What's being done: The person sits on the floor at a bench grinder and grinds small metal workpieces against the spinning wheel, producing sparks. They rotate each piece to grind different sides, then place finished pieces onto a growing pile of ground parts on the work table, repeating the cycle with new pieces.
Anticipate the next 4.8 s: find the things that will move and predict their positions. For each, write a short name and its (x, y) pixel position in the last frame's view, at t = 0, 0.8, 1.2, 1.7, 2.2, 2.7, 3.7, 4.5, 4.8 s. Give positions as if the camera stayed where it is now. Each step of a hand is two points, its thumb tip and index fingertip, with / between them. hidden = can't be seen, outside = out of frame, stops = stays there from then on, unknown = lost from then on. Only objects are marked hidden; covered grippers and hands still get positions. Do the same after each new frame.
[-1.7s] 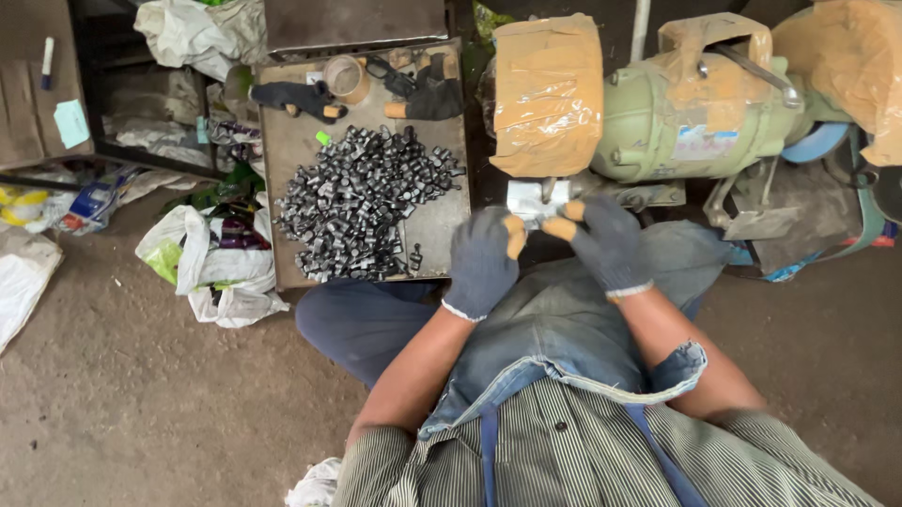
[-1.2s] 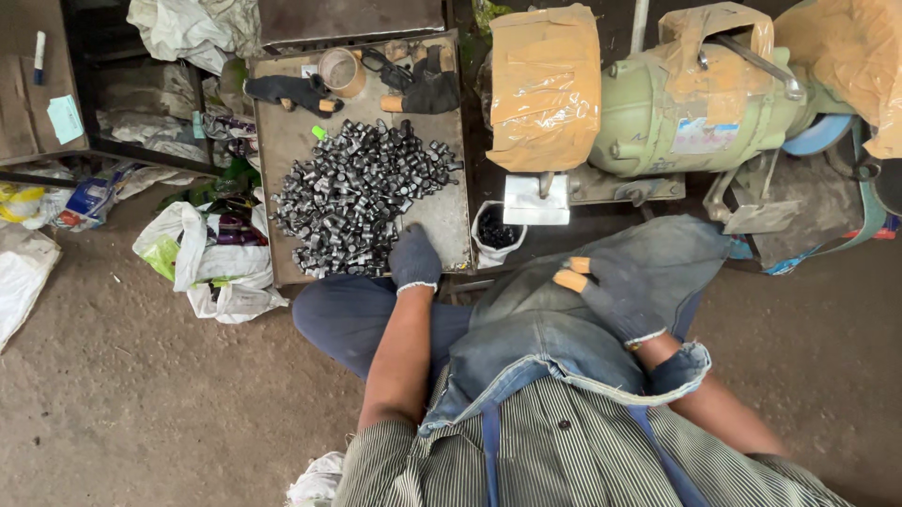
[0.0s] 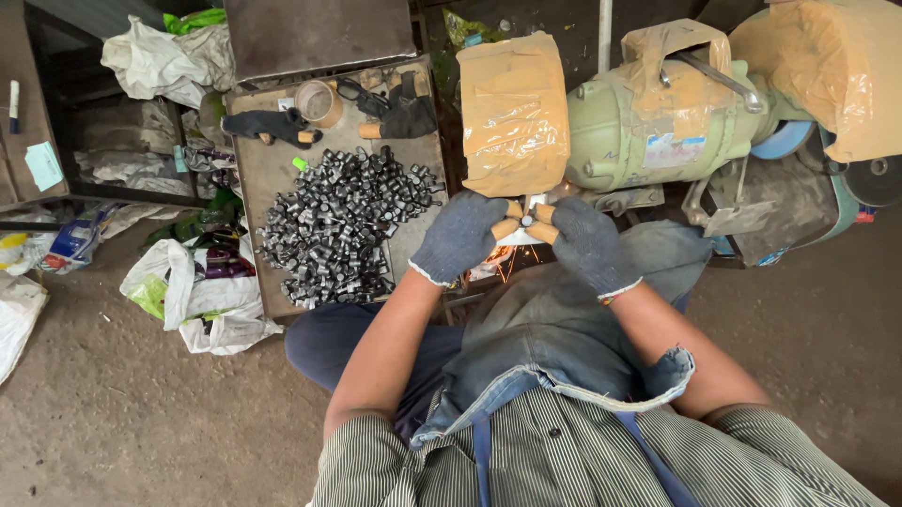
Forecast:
left hand: (510, 225)/(512, 217) (497, 252)/(490, 236) (441, 234)/(446, 209) (431, 231)/(441, 211) (439, 243)/(430, 214) (474, 265)/(478, 243) (509, 225)/(508, 216) (504, 242)/(496, 226) (495, 268)/(487, 249)
right hand: (531, 231)/(535, 211) (537, 248)/(531, 238) (563, 295)/(566, 279) (547, 304)/(550, 283) (531, 295)/(539, 276) (525, 292)/(528, 258) (529, 232)/(533, 214) (531, 237)/(527, 227) (566, 296)/(548, 285)

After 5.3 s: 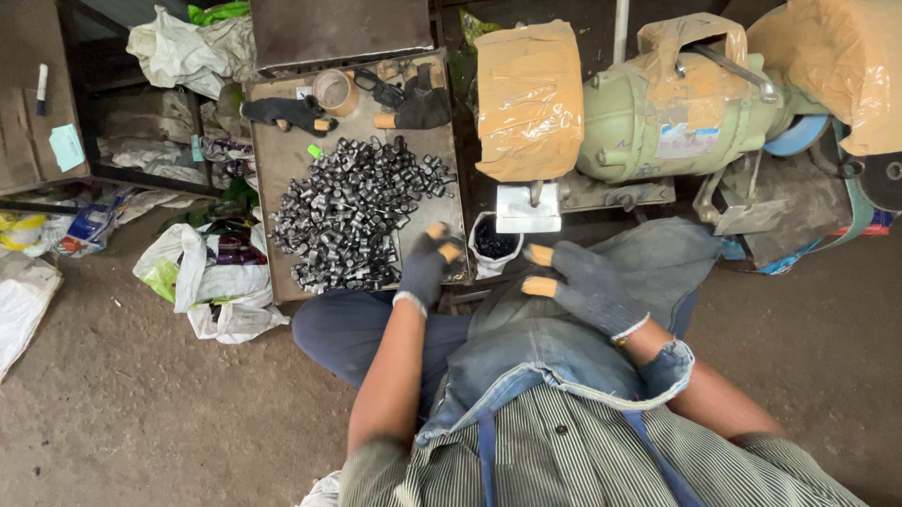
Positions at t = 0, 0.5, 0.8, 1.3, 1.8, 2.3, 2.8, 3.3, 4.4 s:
small metal workpiece: hidden (542, 213) (539, 208) (528, 208) (522, 225) hidden hidden hidden hidden
left hand: (462, 239)/(455, 217) (527, 224)/(515, 192) (524, 216)/(526, 200) (513, 217)/(512, 203) (513, 240)/(500, 220) (485, 229)/(479, 223) (468, 270)/(464, 263) (471, 271)/(468, 260) outside/(510, 483)
right hand: (531, 289)/(536, 255) (551, 230)/(553, 214) (538, 222)/(541, 207) (536, 218)/(538, 199) (538, 232)/(547, 219) (623, 334)/(619, 315) outside/(756, 481) outside/(762, 467) (633, 402)/(608, 351)

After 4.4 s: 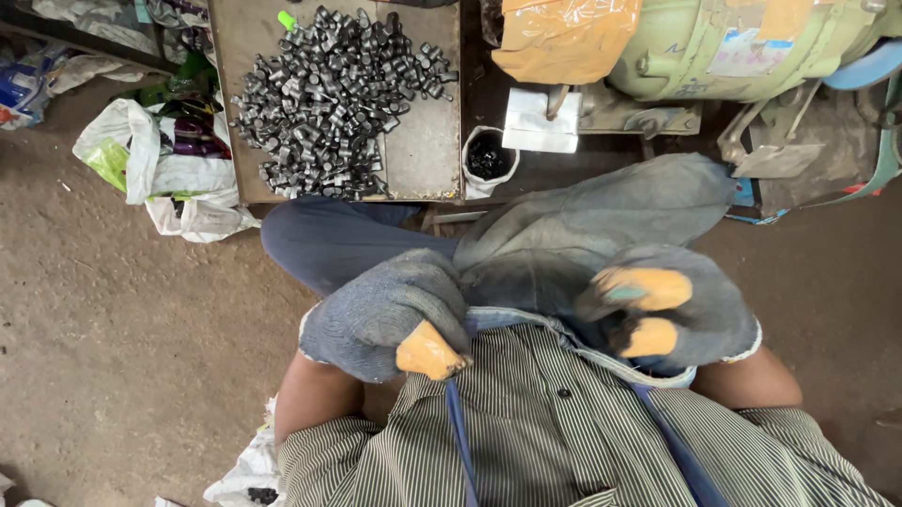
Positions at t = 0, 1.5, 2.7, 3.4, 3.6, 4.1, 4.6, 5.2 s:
small metal workpiece: hidden hidden hidden (530, 191) (551, 132) (547, 125) (536, 124) hidden
left hand: (435, 463)/(496, 427) (445, 96)/(463, 34) (390, 114)/(383, 98) (515, 200)/(523, 182) (527, 148)/(509, 107) (535, 135)/(530, 116) (517, 134)/(512, 117) (502, 188)/(498, 168)
right hand: (624, 346)/(606, 293) (649, 232)/(651, 193) (563, 226)/(555, 190) (546, 205)/(538, 182) (551, 156)/(561, 138) (547, 141)/(553, 118) (541, 139)/(562, 118) (568, 218)/(548, 200)

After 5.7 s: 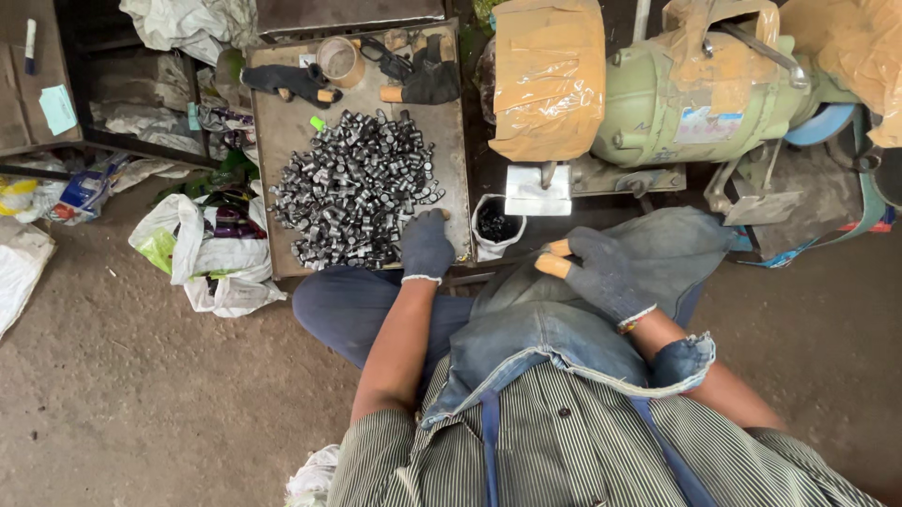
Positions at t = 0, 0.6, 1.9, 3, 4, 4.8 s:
small metal workpiece: hidden hidden hidden (544, 213) (545, 193) (530, 213)
left hand: (441, 228)/(448, 207) (528, 209)/(516, 179) (520, 238)/(512, 221) (522, 216)/(511, 181) (531, 200)/(528, 185) (518, 228)/(512, 206)
right hand: (542, 264)/(552, 252) (551, 216)/(559, 200) (551, 232)/(558, 217) (551, 228)/(556, 206) (547, 203)/(549, 182) (549, 222)/(551, 210)

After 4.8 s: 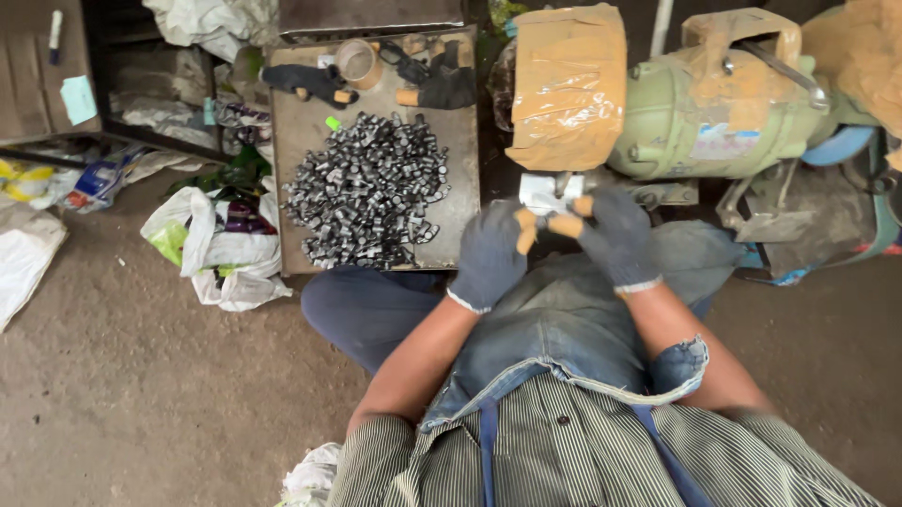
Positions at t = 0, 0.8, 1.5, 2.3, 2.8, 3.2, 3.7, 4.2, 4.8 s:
small metal workpiece: hidden hidden hidden hidden hidden hidden (560, 217) (560, 200) (543, 201)
left hand: (528, 235)/(523, 214) (461, 246)/(461, 221) (549, 205)/(544, 181) (534, 209)/(531, 195) (518, 257)/(507, 237) (437, 228)/(440, 200) (539, 233)/(539, 208) (548, 205)/(549, 184) (526, 208)/(529, 193)
right hand: (560, 231)/(563, 219) (540, 277)/(548, 250) (558, 217)/(565, 200) (551, 208)/(566, 190) (571, 282)/(568, 266) (562, 279)/(571, 266) (562, 232)/(569, 213) (555, 211)/(566, 192) (556, 203)/(572, 191)

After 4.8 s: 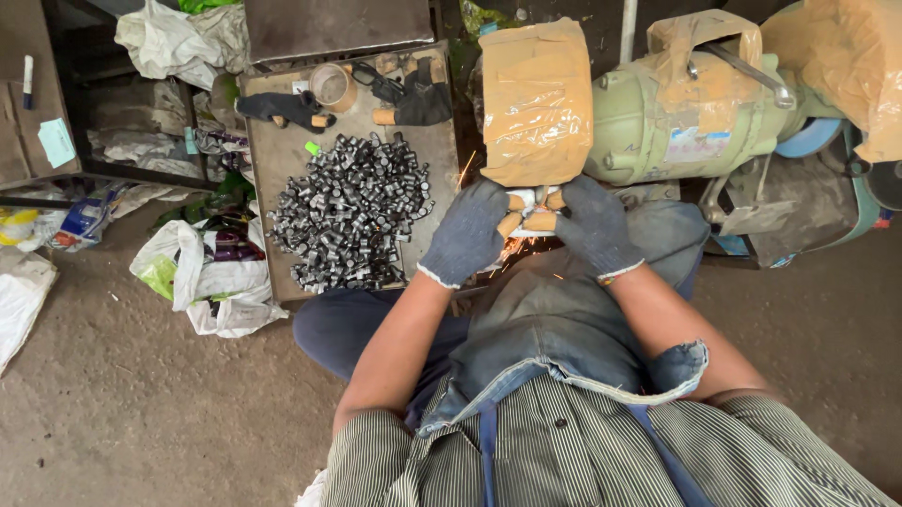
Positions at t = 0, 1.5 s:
left hand: (511, 220)/(512, 204) (529, 225)/(516, 197)
right hand: (540, 212)/(554, 199) (551, 231)/(559, 213)

